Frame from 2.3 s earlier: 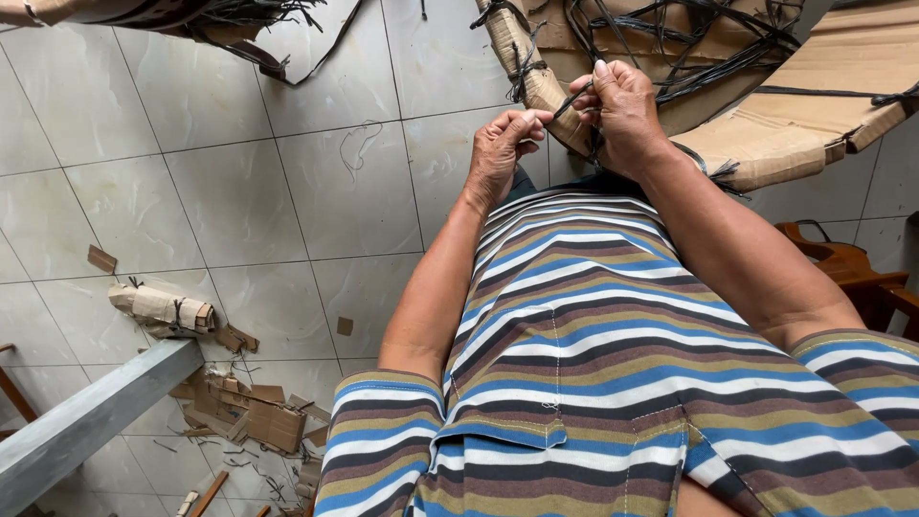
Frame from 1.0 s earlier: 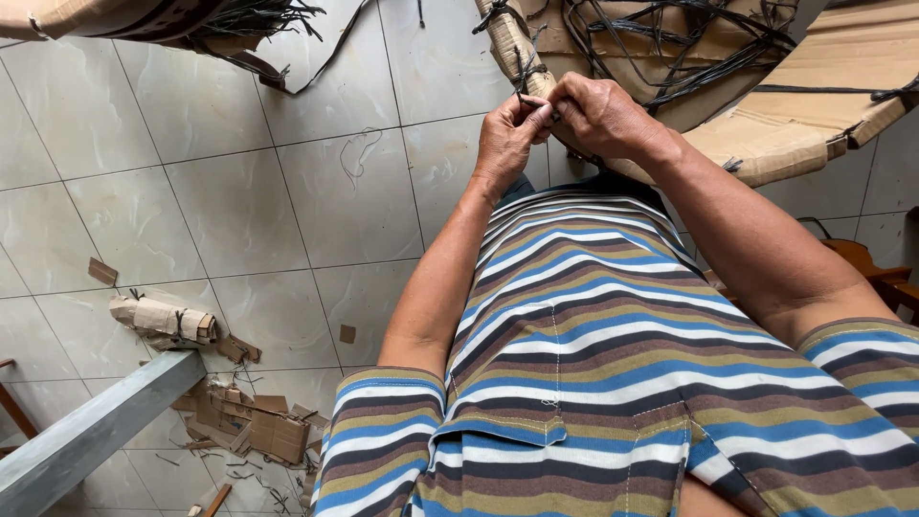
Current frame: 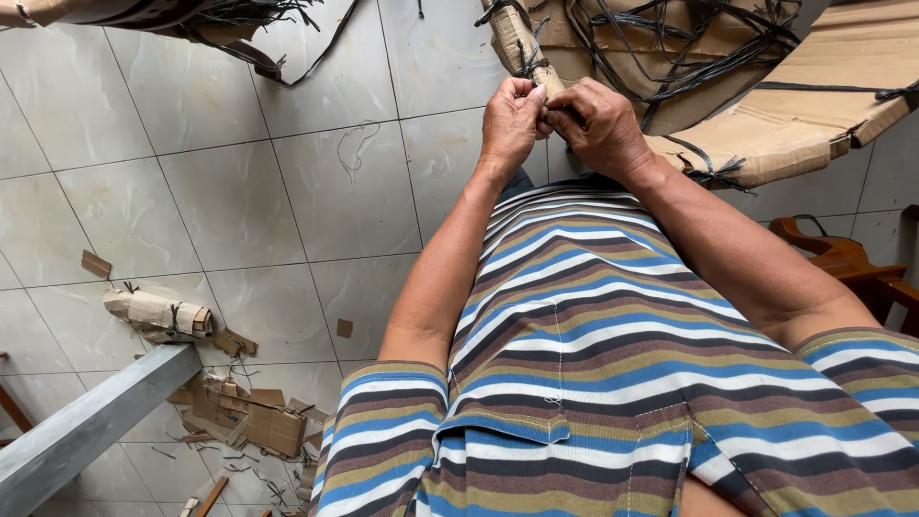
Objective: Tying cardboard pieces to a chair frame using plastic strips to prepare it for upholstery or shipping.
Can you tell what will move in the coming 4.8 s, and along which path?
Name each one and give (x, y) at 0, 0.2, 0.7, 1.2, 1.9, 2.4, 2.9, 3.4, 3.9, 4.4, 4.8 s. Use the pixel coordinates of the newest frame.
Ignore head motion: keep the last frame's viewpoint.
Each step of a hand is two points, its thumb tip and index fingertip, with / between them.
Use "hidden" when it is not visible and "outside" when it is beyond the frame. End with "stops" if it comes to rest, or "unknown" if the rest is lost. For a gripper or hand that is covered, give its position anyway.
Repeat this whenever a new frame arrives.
black plastic strip: (546, 109) (545, 106) (547, 106) (551, 109) (552, 114) (561, 113) (567, 104) (588, 49) stops
left hand: (542, 87)/(536, 95) (546, 114)/(526, 85) (540, 114)/(536, 92) (542, 119)/(544, 104) (540, 118)/(539, 123) (544, 136)/(540, 134) (558, 118)/(561, 113) (554, 120)/(554, 107) (586, 27)/(574, 41) (576, 19)/(569, 32) (579, 9)/(572, 24)
right hand: (547, 112)/(550, 107) (549, 109)/(548, 104) (549, 103)/(553, 113) (551, 98)/(561, 116) (556, 98)/(563, 103) (581, 104)/(588, 112) (576, 101)/(582, 107) (651, 65)/(653, 73) (761, 41)/(750, 48) (670, 56)/(661, 57) (631, 99)/(629, 80)

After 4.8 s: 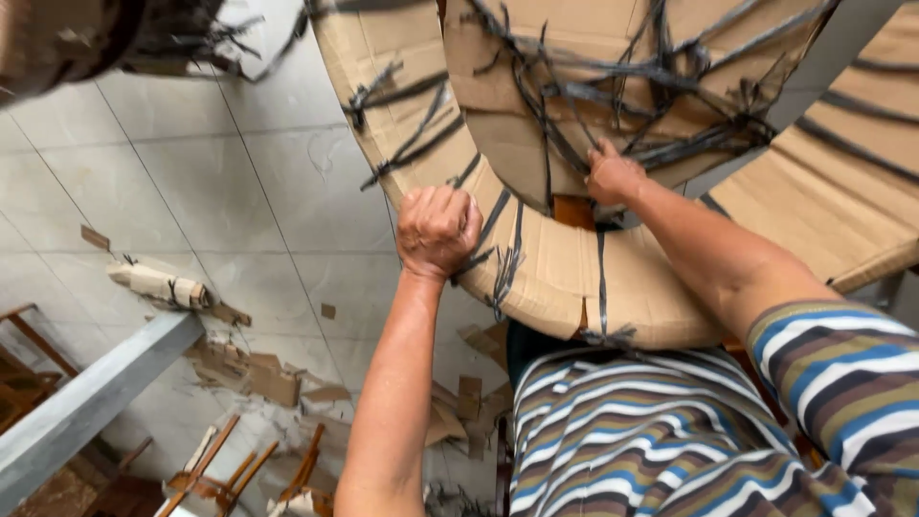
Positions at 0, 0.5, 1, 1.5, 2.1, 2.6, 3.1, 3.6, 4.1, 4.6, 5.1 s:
black plastic strip: (577, 122) (564, 131) (649, 259) (579, 335) (648, 364) (692, 415) (704, 422) (903, 373) (804, 249) (727, 154) (888, 284)
left hand: (469, 198)/(462, 212) (474, 204)/(466, 215) (473, 212)/(469, 213) (562, 246)/(594, 248) (547, 238)/(568, 263) (726, 426)/(742, 414) (660, 375)/(638, 376) (616, 210)/(620, 227) (702, 171)/(681, 182) (739, 142)/(743, 146) (858, 246)/(853, 245)
right hand: (584, 179)/(588, 151) (589, 167)/(577, 158) (653, 309)/(675, 261) (602, 384)/(605, 351) (723, 424)/(702, 425) (688, 425)/(680, 404) (741, 454)/(731, 450) (878, 376)/(875, 376) (758, 203)/(747, 203) (746, 219)/(757, 206) (883, 296)/(856, 296)

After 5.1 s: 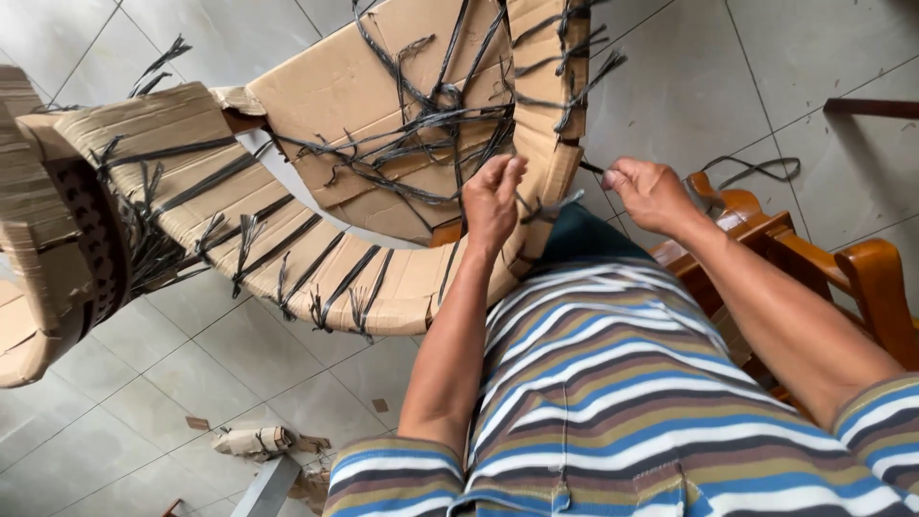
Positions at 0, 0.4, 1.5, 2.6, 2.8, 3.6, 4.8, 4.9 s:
black plastic strip: (589, 167) (573, 172) (571, 165) (548, 170) (550, 177) (568, 177) (563, 166) (562, 164)
left hand: (520, 158)/(526, 158) (573, 171)/(575, 169) (562, 172)/(559, 178) (546, 135)/(549, 165) (544, 148)/(538, 142) (544, 182)/(539, 184) (569, 173)/(567, 173) (563, 166)/(562, 175)
right hand: (609, 175)/(605, 184) (579, 185)/(586, 193) (583, 163)/(587, 167) (560, 175)/(560, 186) (556, 187)/(556, 185) (601, 177)/(599, 184) (575, 164)/(573, 176) (572, 168)/(570, 170)

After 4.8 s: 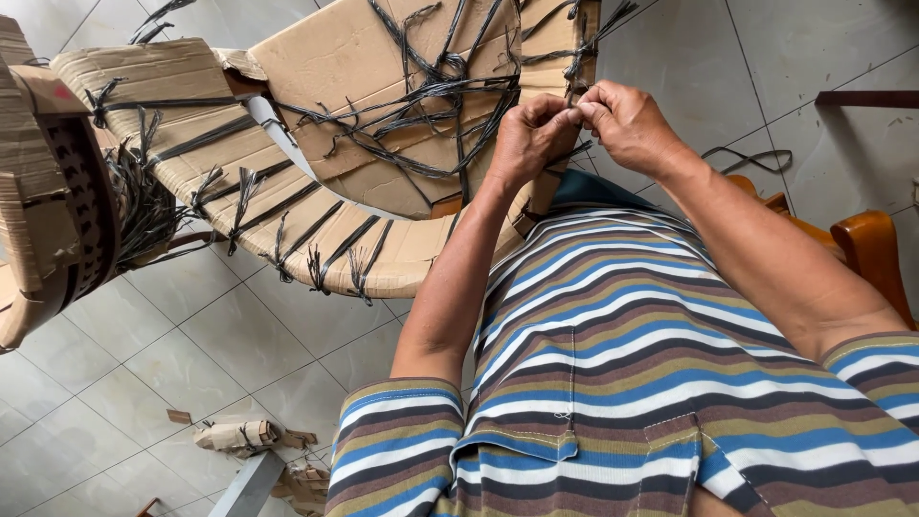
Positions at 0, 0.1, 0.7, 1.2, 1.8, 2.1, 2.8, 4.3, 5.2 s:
black plastic strip: (573, 106) (572, 103) (565, 96) (559, 102) (556, 105) (557, 104) (549, 100) stops
black plastic strip: hidden hidden hidden hidden hidden hidden hidden (450, 72) (420, 258)
left hand: (578, 114)/(576, 115) (573, 106)/(571, 116) (565, 125)/(548, 75) (560, 122)/(542, 72) (568, 123)/(562, 112) (570, 117)/(561, 120) (470, 197)/(468, 193) (405, 242)/(405, 243) (387, 218)/(406, 218)
right hand: (585, 106)/(582, 118) (581, 109)/(579, 113) (572, 109)/(580, 107) (571, 113)/(567, 109) (571, 113)/(566, 120) (572, 112)/(570, 118) (636, 79)/(625, 84) (458, 77)/(458, 87) (439, 277)/(426, 277)

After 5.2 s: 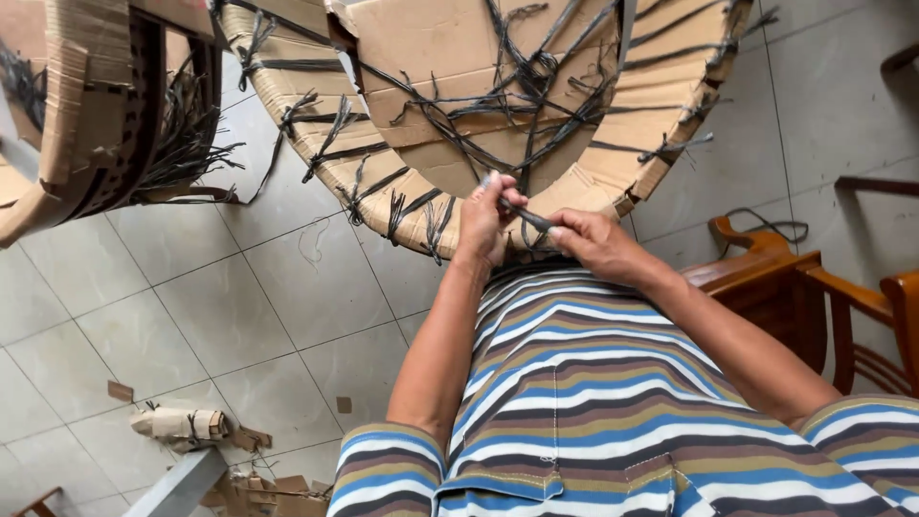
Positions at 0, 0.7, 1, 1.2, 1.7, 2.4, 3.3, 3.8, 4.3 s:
black plastic strip: (528, 217) (586, 213) (582, 222) (580, 228) (570, 244) (550, 232) (677, 226) (581, 152) (554, 170)
left hand: (494, 174)/(512, 179) (445, 166)/(463, 176) (455, 170)/(480, 176) (454, 177)/(480, 180) (456, 187)/(472, 193) (501, 191)/(512, 206) (593, 178)/(575, 182) (568, 171)/(565, 178) (550, 168)/(560, 171)
right hand: (558, 233)/(541, 233) (707, 242)/(703, 256) (709, 250)/(705, 265) (703, 256)/(700, 272) (709, 280)/(719, 269) (603, 259)/(591, 267) (688, 247)/(678, 247) (621, 209)/(621, 208) (610, 218)/(608, 222)

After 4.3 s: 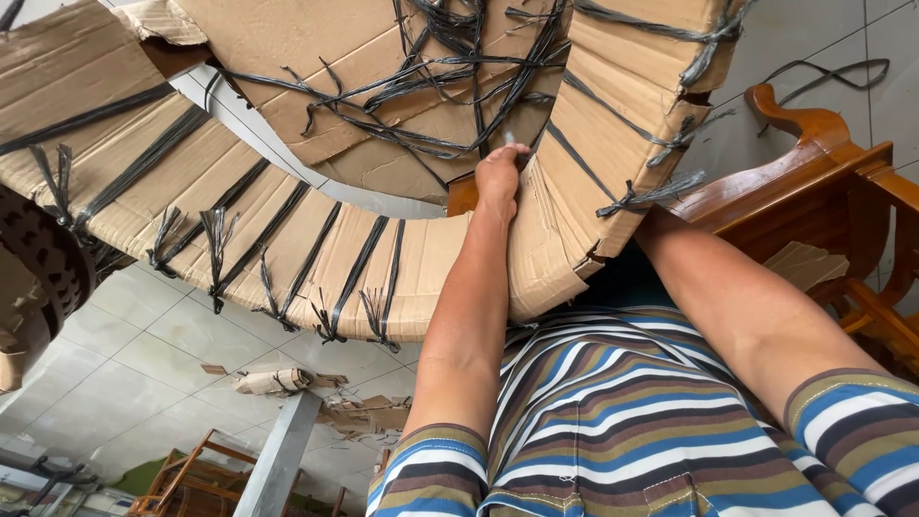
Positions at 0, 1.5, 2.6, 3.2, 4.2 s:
black plastic strip: (517, 146) (567, 306) (576, 275) (571, 278) (555, 260)
left hand: (511, 146)/(523, 146) (570, 305)/(542, 316) (580, 265)/(570, 267) (569, 251)/(551, 266) (561, 229)/(539, 246)
right hand: (595, 195)/(595, 195) (583, 315)/(585, 301) (571, 295)/(581, 279) (583, 285)/(588, 279) (579, 284)/(568, 290)

